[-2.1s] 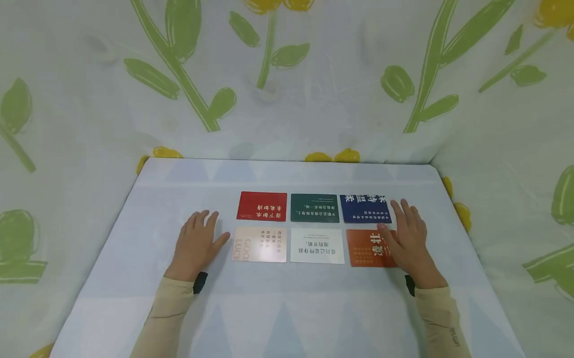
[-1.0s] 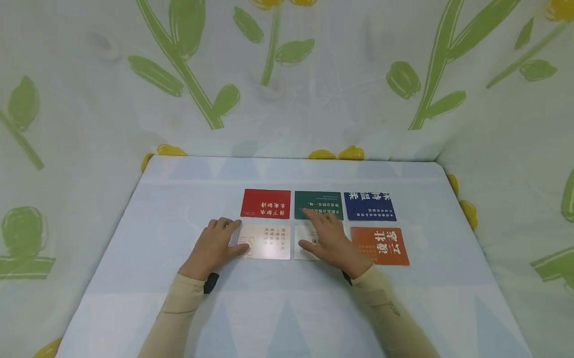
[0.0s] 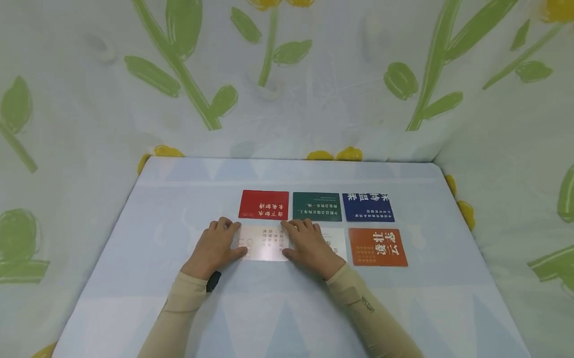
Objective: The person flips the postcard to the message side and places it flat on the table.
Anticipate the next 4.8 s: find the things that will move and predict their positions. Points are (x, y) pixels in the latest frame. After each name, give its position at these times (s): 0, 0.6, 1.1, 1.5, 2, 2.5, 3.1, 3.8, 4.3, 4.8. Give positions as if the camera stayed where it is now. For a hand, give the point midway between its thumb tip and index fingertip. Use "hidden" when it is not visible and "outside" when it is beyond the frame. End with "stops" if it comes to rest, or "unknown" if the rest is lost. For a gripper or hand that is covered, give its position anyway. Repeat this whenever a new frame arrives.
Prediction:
left hand: (240, 240) (240, 238) (236, 237) (233, 239) (233, 240) (231, 244) (230, 243) (228, 240) (231, 243) (232, 243)

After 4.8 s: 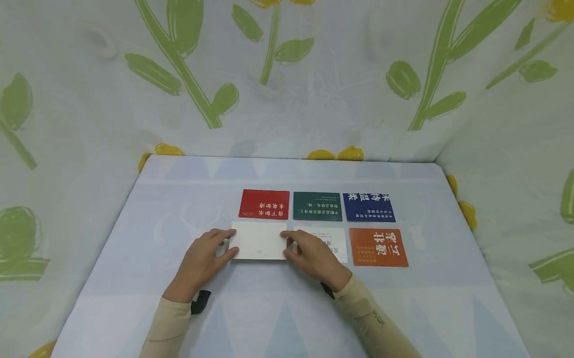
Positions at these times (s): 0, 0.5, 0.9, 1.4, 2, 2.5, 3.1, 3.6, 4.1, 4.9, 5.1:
left hand: (232, 243) (236, 243) (237, 243) (235, 245) (220, 238) (220, 232) (232, 224) (240, 221) (245, 206) (248, 199) (248, 200)
right hand: (280, 245) (281, 246) (281, 247) (280, 249) (284, 246) (293, 235) (298, 225) (299, 216) (291, 207) (283, 200) (281, 203)

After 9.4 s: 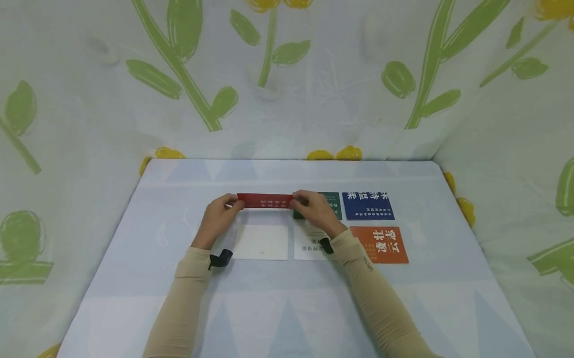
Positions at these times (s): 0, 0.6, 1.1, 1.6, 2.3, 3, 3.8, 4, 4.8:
left hand: (239, 201) (239, 202) (240, 202) (242, 205) (244, 207) (244, 207) (247, 205) (251, 206) (286, 230)
right hand: (288, 202) (289, 201) (288, 203) (285, 207) (285, 210) (284, 211) (296, 204) (302, 204) (330, 217)

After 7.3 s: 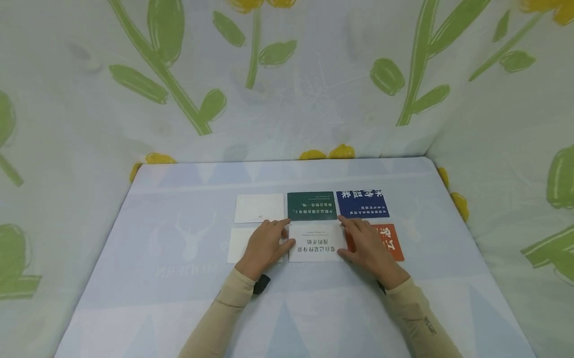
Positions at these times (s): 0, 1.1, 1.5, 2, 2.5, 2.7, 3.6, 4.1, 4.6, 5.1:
left hand: (290, 232) (289, 233) (289, 242) (289, 245) (290, 243) (291, 241) (288, 236) (291, 237) (293, 239) (292, 244)

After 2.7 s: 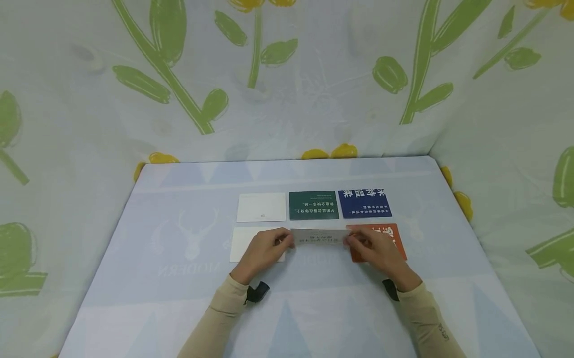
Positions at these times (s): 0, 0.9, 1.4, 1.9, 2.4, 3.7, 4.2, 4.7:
left hand: (292, 240) (290, 235) (293, 236) (294, 238) (293, 243) (293, 243) (288, 240) (285, 229)
right hand: (346, 237) (348, 235) (346, 237) (344, 242) (340, 245) (340, 248) (342, 244) (346, 231)

